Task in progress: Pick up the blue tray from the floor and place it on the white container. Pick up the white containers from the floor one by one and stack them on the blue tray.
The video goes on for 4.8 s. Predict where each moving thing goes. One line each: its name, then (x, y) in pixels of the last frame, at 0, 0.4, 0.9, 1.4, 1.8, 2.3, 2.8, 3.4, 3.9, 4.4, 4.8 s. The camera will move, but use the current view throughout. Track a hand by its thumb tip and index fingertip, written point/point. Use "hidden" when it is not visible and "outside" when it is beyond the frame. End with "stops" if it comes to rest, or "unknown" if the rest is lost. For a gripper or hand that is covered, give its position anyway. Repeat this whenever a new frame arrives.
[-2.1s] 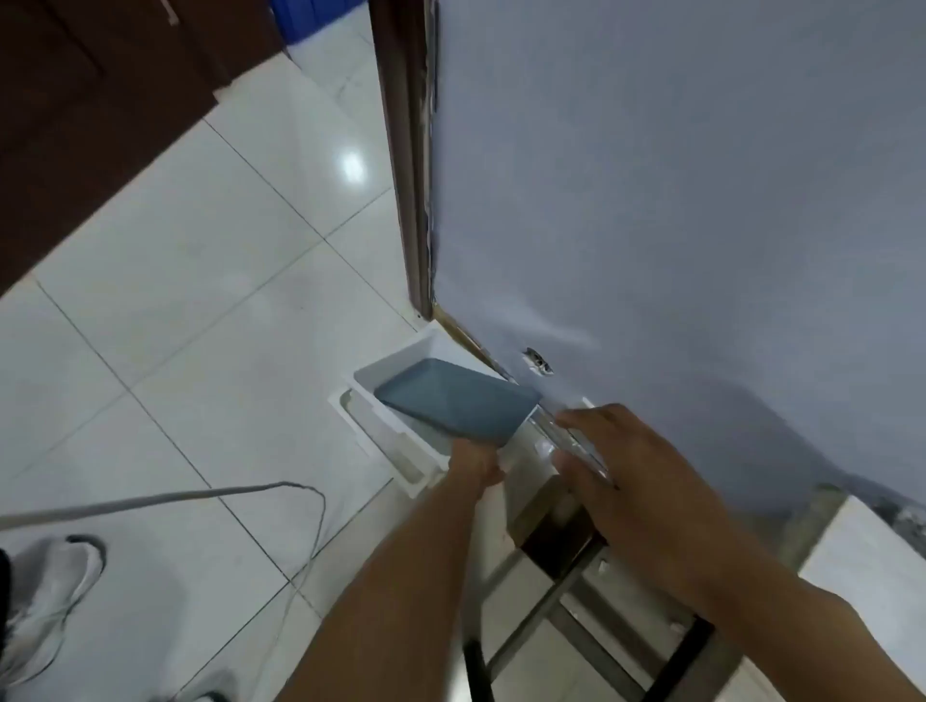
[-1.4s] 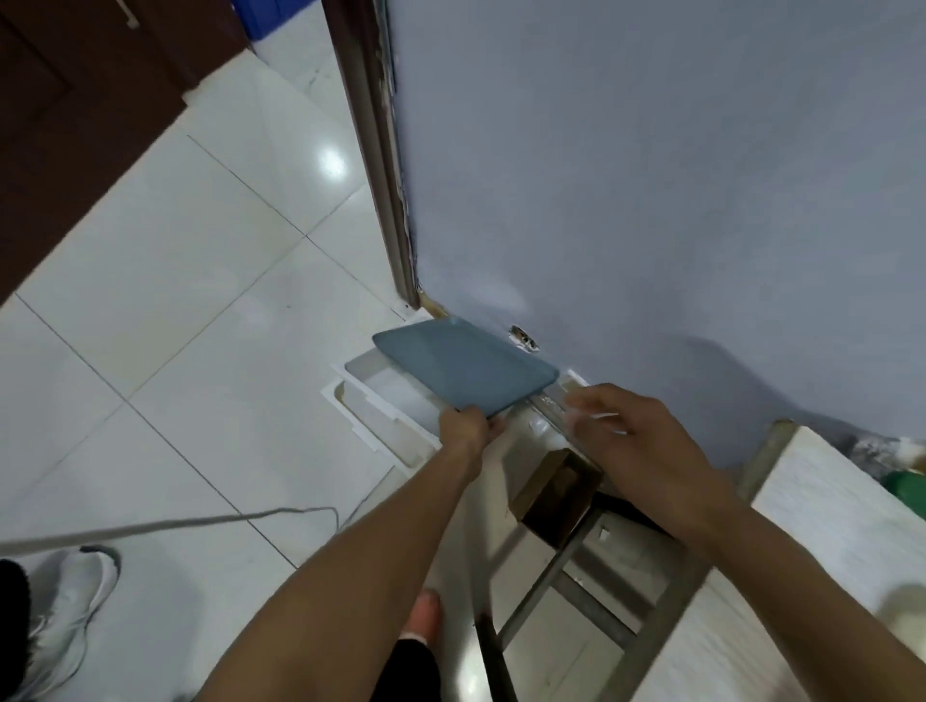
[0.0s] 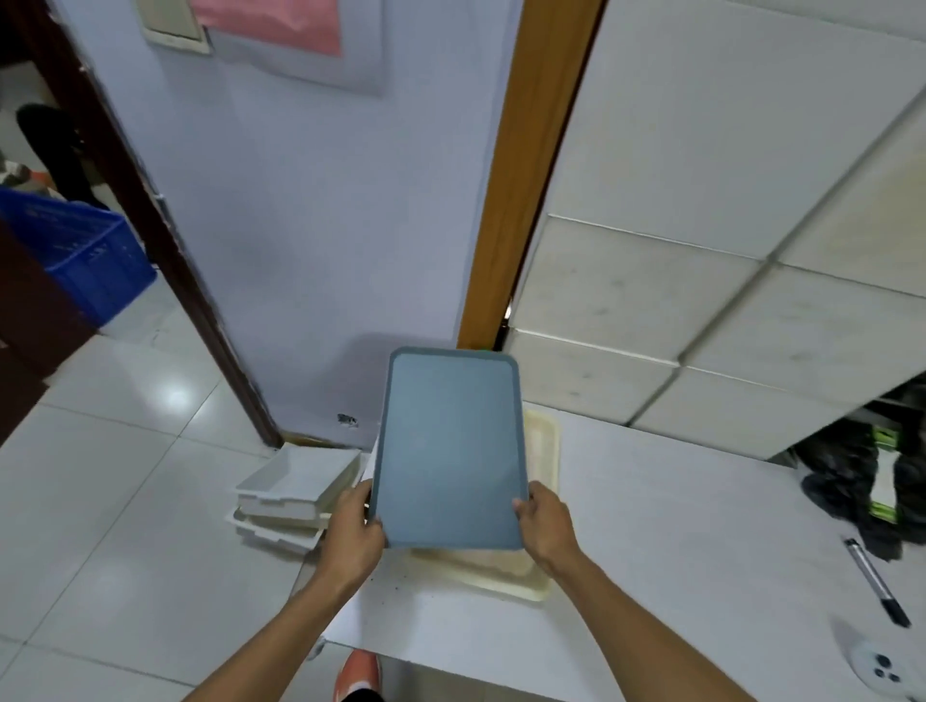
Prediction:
blue tray: (450, 447) (490, 496) (484, 501) (485, 495) (502, 451) stops
white plastic container: (299, 476) (299, 476) (299, 476) (299, 476) (299, 476) (299, 476) (299, 476) (299, 479) (256, 458) (270, 410) (352, 431)
left hand: (375, 521)/(395, 487) (426, 509)/(429, 496) (425, 514)/(422, 488) (430, 490)/(421, 478) (367, 468)/(360, 473) (273, 473)/(268, 481) (265, 484)/(259, 500) (291, 491)/(281, 510) (256, 481)/(235, 498) (257, 466)/(243, 460) (246, 481)/(218, 461)
right hand: (519, 501)/(519, 513) (551, 551)/(558, 561) (542, 545)/(546, 555) (546, 534)/(551, 532) (455, 444)/(465, 462) (323, 415)/(334, 420) (301, 452)/(305, 458) (318, 462)/(323, 471) (300, 448)/(326, 438) (326, 431)/(332, 406) (414, 452)/(430, 411)

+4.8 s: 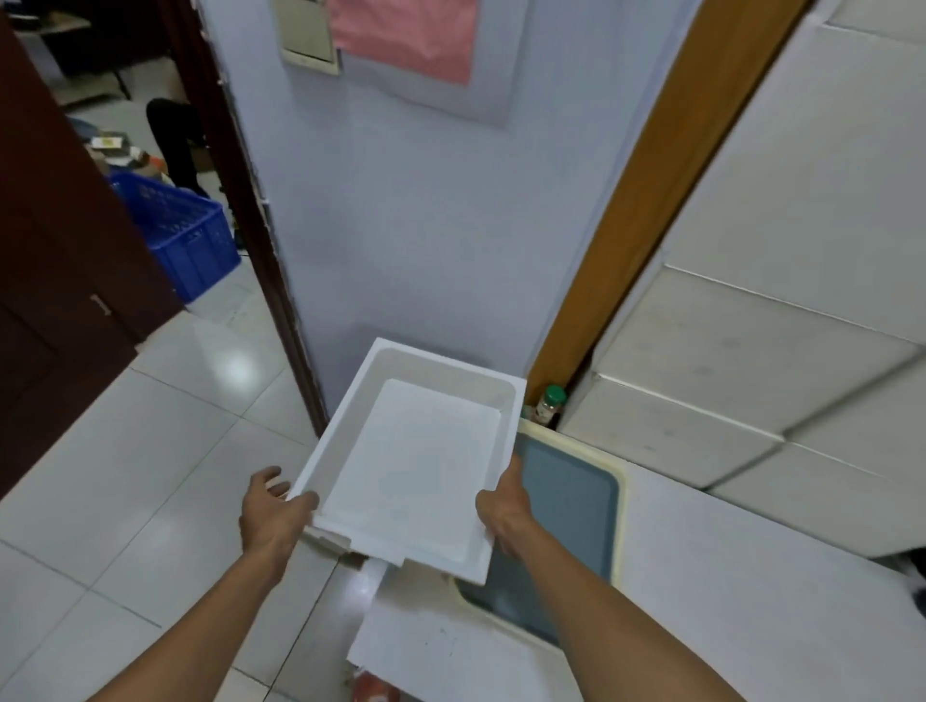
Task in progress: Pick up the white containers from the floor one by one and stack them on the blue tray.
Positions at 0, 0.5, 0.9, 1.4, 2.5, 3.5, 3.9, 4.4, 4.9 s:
white plastic container: (415, 456) (533, 516) (555, 524) (559, 531) hidden hidden hidden (600, 491) (600, 491)
white plastic container: hidden (353, 484) (353, 484) (353, 484) (353, 484) (349, 479) (327, 451) (305, 456) (394, 532)
left hand: (313, 500)/(288, 473) (453, 514)/(458, 494) (486, 529)/(483, 510) (510, 517)/(494, 511) (316, 495)/(319, 507) (314, 575)/(321, 578) (270, 489)/(285, 500) (196, 472)/(203, 484) (260, 566)/(258, 552)
right hand: (481, 495)/(500, 451) (613, 573)/(638, 528) (617, 582)/(651, 546) (623, 568)/(671, 537) (356, 481)/(356, 484) (370, 505)/(367, 503) (362, 483)/(362, 482) (389, 451)/(384, 449) (542, 489)/(536, 489)

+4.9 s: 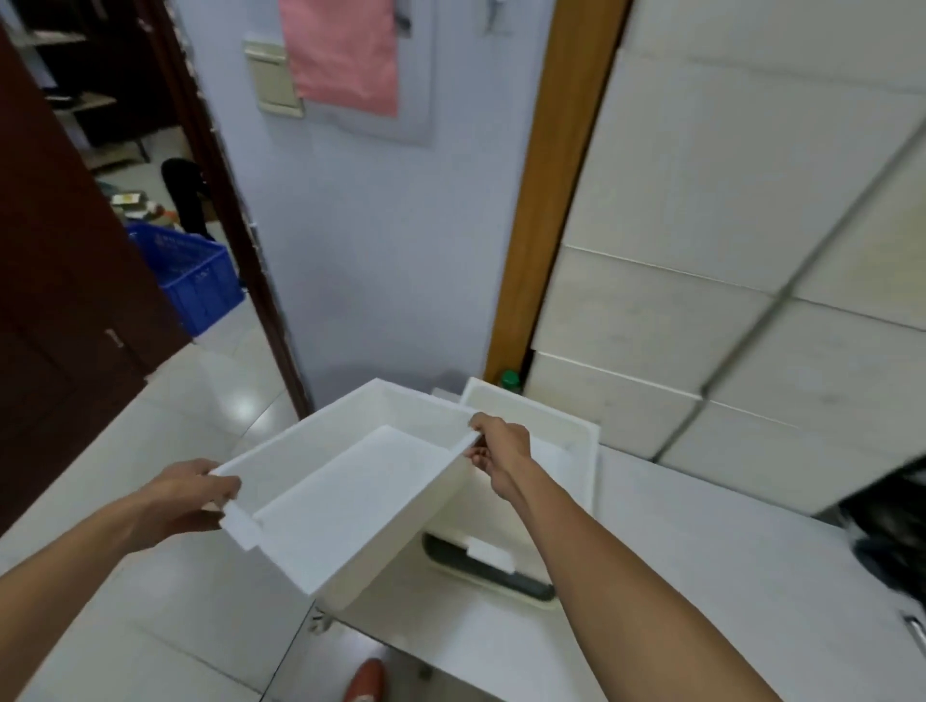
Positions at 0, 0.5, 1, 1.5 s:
white plastic container: (354, 485) (484, 450) (518, 468) (521, 480)
left hand: (233, 496)/(233, 490) (419, 487)/(402, 478) (440, 478)/(431, 475) (437, 511)/(430, 453)
right hand: (470, 430)/(467, 432) (570, 521)/(572, 488) (600, 534)/(607, 515) (582, 555)/(614, 506)

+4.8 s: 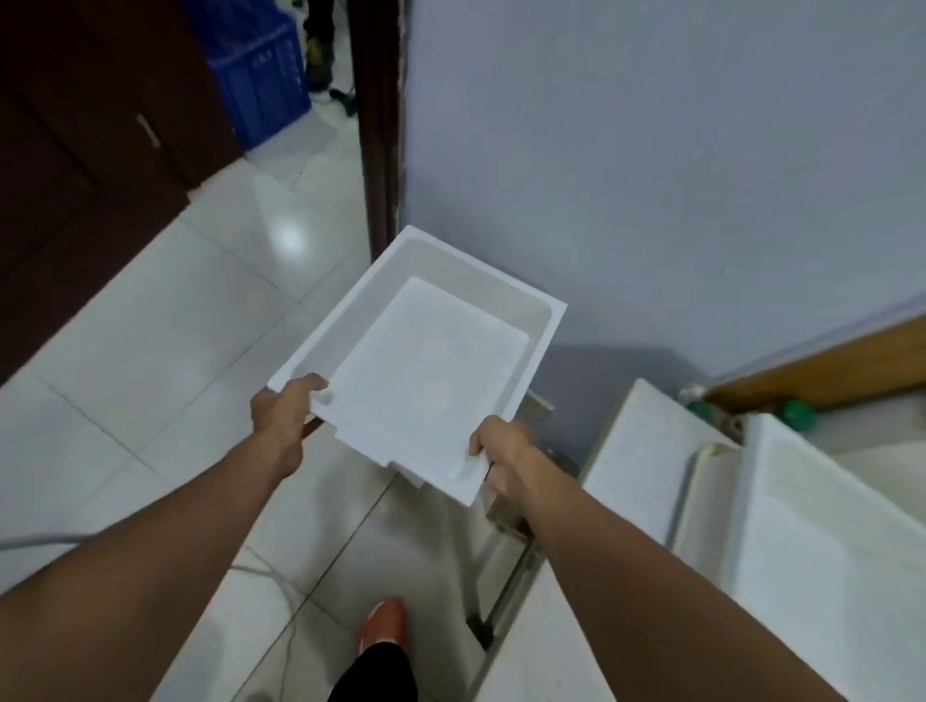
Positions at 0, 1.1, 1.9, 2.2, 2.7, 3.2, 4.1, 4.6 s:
white plastic container: (424, 362) (870, 633) (782, 604) (764, 601) (818, 567) stops
white plastic container: hidden (417, 421) (417, 421) (417, 421) (417, 421) (417, 421) (404, 416) (388, 415)
left hand: (327, 386)/(316, 378) outside/(872, 627) (823, 665)/(799, 554) (783, 667)/(781, 549) (690, 554)/(636, 529) (358, 459)/(354, 467) (418, 457)/(403, 469) (379, 452)/(360, 449)
right hand: (475, 460)/(468, 433) outside outside outside (923, 657)/(894, 614) (491, 445)/(470, 444) (455, 466)/(450, 467) (453, 440)/(461, 435)

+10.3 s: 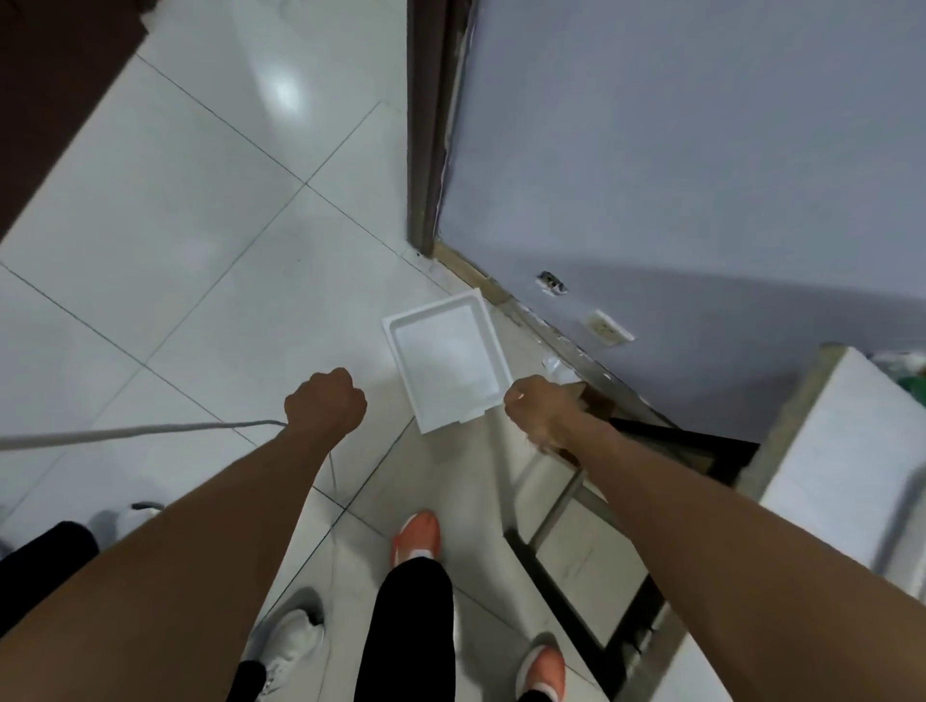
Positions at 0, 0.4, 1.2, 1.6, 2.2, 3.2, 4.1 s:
white plastic container: (447, 360) (447, 360) (448, 360) (447, 343) (588, 400) outside outside
left hand: (347, 392)/(339, 398) (395, 411)/(391, 417) (429, 407)/(428, 416) (414, 424)/(413, 415) (467, 576)/(487, 506) unknown
right hand: (524, 405)/(516, 413) (498, 384)/(493, 392) (498, 385)/(500, 379) (526, 358)/(535, 340) (807, 494)/(782, 390) outside outside

